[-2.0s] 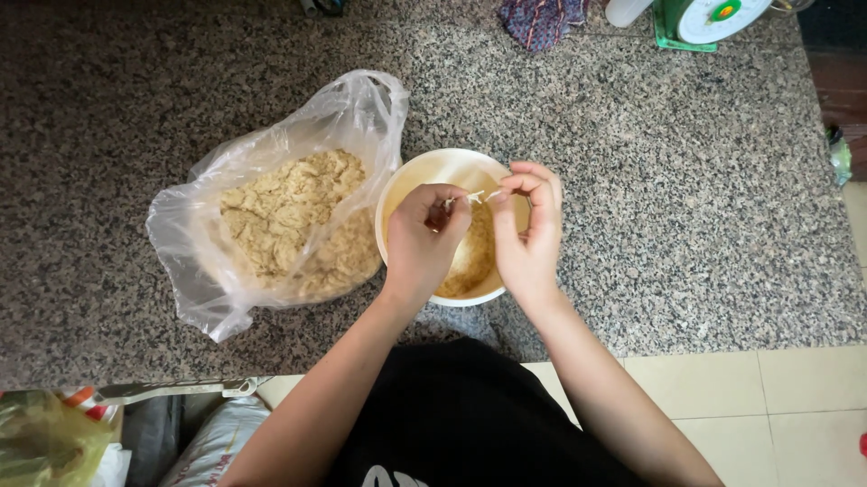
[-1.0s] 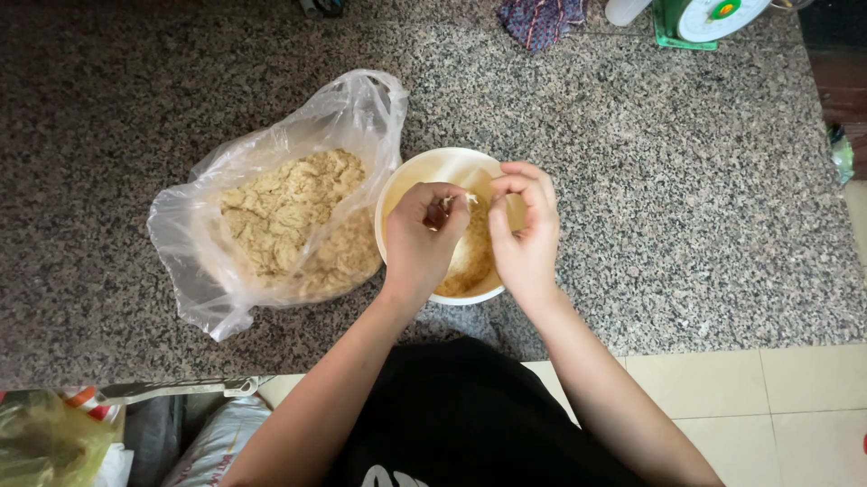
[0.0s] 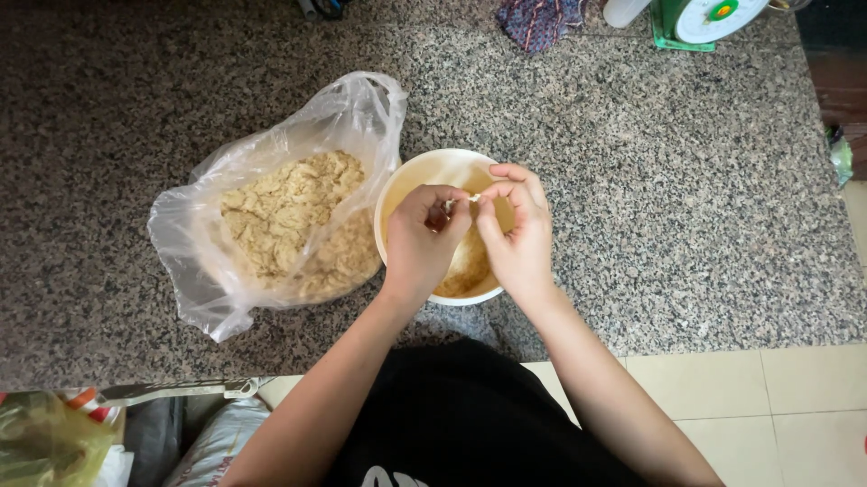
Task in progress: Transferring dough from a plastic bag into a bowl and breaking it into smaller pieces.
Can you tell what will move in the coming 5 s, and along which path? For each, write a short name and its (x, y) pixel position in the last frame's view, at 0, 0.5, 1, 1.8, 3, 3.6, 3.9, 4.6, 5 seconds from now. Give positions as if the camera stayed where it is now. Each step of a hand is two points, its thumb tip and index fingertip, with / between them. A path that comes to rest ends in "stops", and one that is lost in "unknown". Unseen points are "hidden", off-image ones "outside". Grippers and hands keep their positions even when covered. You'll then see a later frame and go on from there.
small pale dough piece: (471, 199) (468, 196) (451, 200) (466, 198) (459, 200) (465, 200) (459, 199) hidden hidden
left hand: (466, 206)/(462, 200) (463, 204)/(457, 198) (464, 216)/(458, 177) (464, 207)/(454, 175) (461, 209)/(444, 182) (465, 209)/(446, 183) (460, 208)/(444, 182) (469, 208)/(449, 176) (463, 209)/(452, 176)
right hand: (483, 203)/(487, 200) (501, 193)/(505, 192) (477, 200)/(481, 193) (474, 208)/(479, 198) (488, 198)/(498, 189) (477, 206)/(480, 201) (490, 195)/(493, 195) (482, 202)/(493, 196) (485, 203)/(494, 198)

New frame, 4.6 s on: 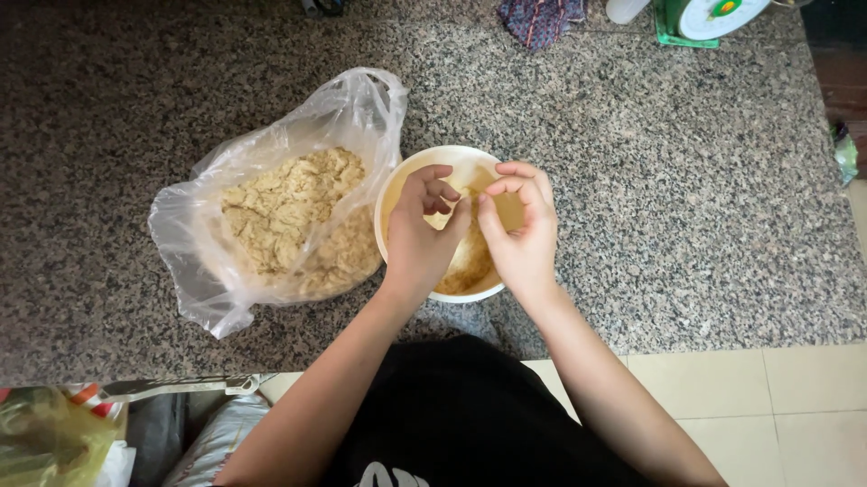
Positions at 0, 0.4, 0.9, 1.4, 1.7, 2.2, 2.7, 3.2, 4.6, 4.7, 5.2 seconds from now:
small pale dough piece: hidden hidden hidden hidden hidden (297, 225) (445, 190) (460, 195) stops
left hand: (469, 206)/(449, 174) (463, 207)/(451, 174) (342, 271)/(322, 233) (352, 228)/(331, 243) (328, 217)/(326, 217) (307, 213)/(307, 213) (449, 198)/(445, 186) (454, 200)/(447, 191) stops
right hand: (482, 200)/(492, 194) (485, 201)/(493, 196) (483, 207)/(487, 204) (482, 208)/(486, 203) (480, 208)/(484, 203) (479, 207)/(482, 204) (490, 195)/(485, 187) (470, 203)/(474, 193) (491, 197)/(494, 195) (483, 203)/(491, 196) (480, 206)/(486, 200)

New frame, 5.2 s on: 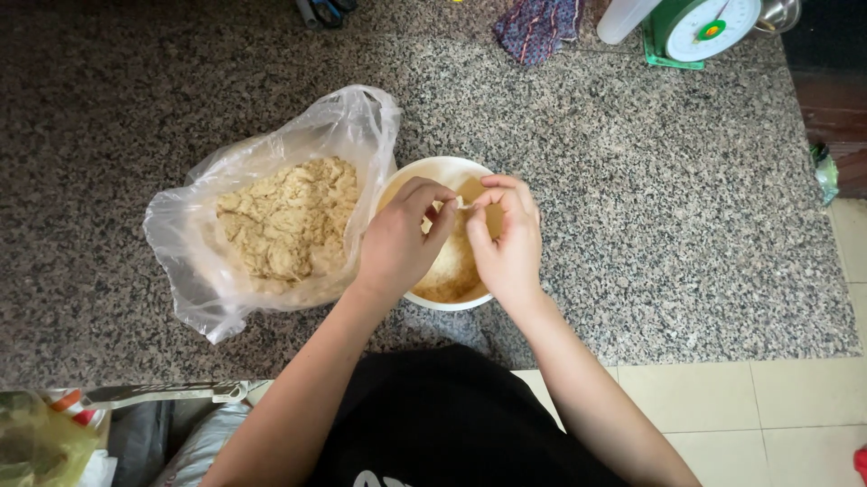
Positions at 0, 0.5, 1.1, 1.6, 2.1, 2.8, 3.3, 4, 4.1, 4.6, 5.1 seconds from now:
left hand: (452, 207)/(448, 200) (458, 209)/(451, 203) (454, 207)/(445, 203) (453, 212)/(440, 216) (455, 211)/(448, 206) (447, 211)/(443, 205) (455, 212)/(448, 209) (443, 211)/(440, 201) (443, 211)/(440, 197) (454, 212)/(450, 203) (332, 214)/(326, 191)

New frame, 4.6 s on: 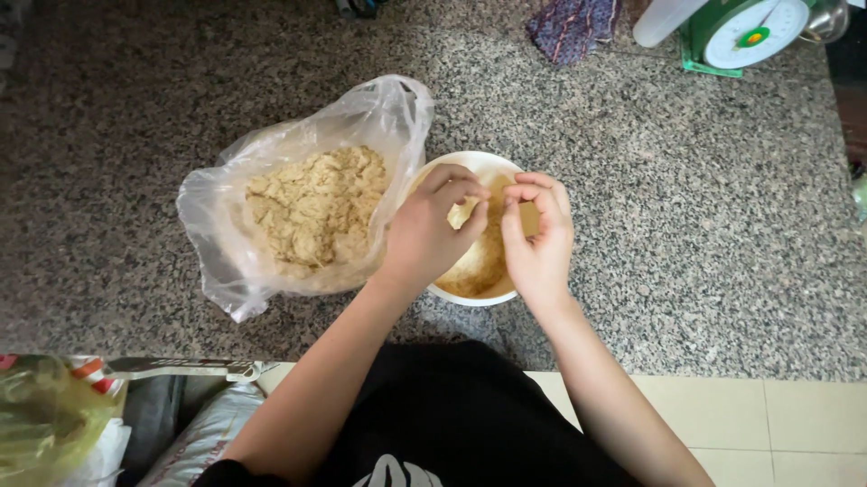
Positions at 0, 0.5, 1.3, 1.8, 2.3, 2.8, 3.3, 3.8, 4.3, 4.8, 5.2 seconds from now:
small pale dough piece: hidden hidden hidden (340, 192) (468, 180) (481, 188) (486, 191) (476, 186) (481, 189) (484, 188) (486, 195)
left hand: (483, 206)/(480, 197) (359, 201)/(354, 178) (364, 164)/(358, 165) (359, 181)/(354, 179) (459, 186)/(468, 182) (468, 185)/(477, 185) (476, 189)/(482, 188) (460, 176)/(468, 173) (472, 184)/(475, 184) (476, 188)/(478, 186) (473, 199)/(484, 184)

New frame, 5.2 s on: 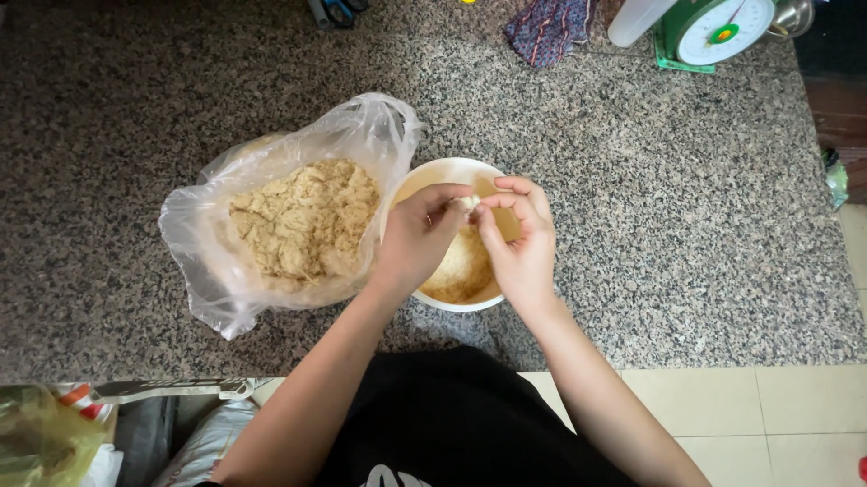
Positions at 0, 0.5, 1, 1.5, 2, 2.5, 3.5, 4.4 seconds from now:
small pale dough piece: (469, 203) (457, 202) (452, 200) stops
left hand: (455, 208)/(466, 192) (463, 212)/(463, 196) (456, 211)/(455, 191) stops
right hand: (481, 212)/(487, 205) (482, 218)/(486, 212) (500, 211)/(504, 208) (476, 218)/(481, 208) (476, 219)/(480, 211) (494, 212)/(498, 206) (475, 219)/(478, 211) (472, 219)/(477, 209)

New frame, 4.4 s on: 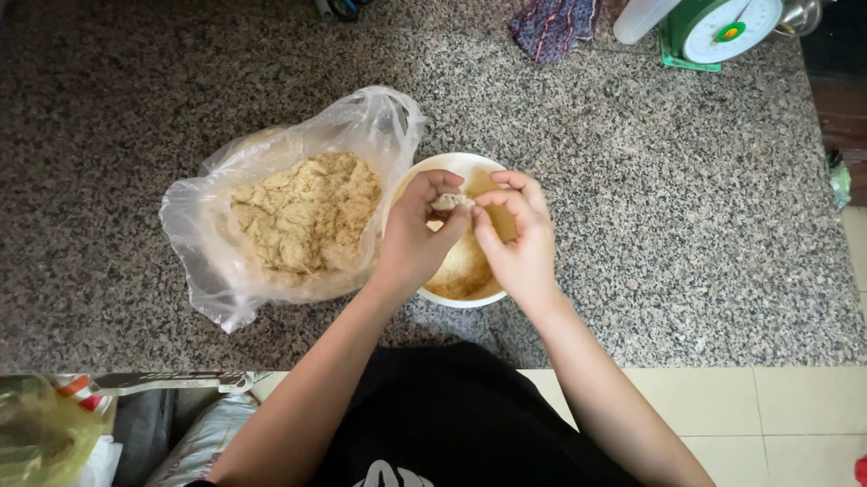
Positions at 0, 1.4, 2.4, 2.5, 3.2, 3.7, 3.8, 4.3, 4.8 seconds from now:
small pale dough piece: (454, 202) (465, 201) (470, 200) (469, 200) (468, 194) (467, 196) (469, 196) (475, 200) (478, 201)
right hand: (478, 215)/(483, 205) (489, 208)/(490, 202) (487, 208)/(490, 205) (489, 208)/(491, 205) (477, 213)/(485, 199) (500, 203)/(507, 198) (487, 209)/(499, 196) (485, 213)/(492, 207) (490, 213)/(494, 208)

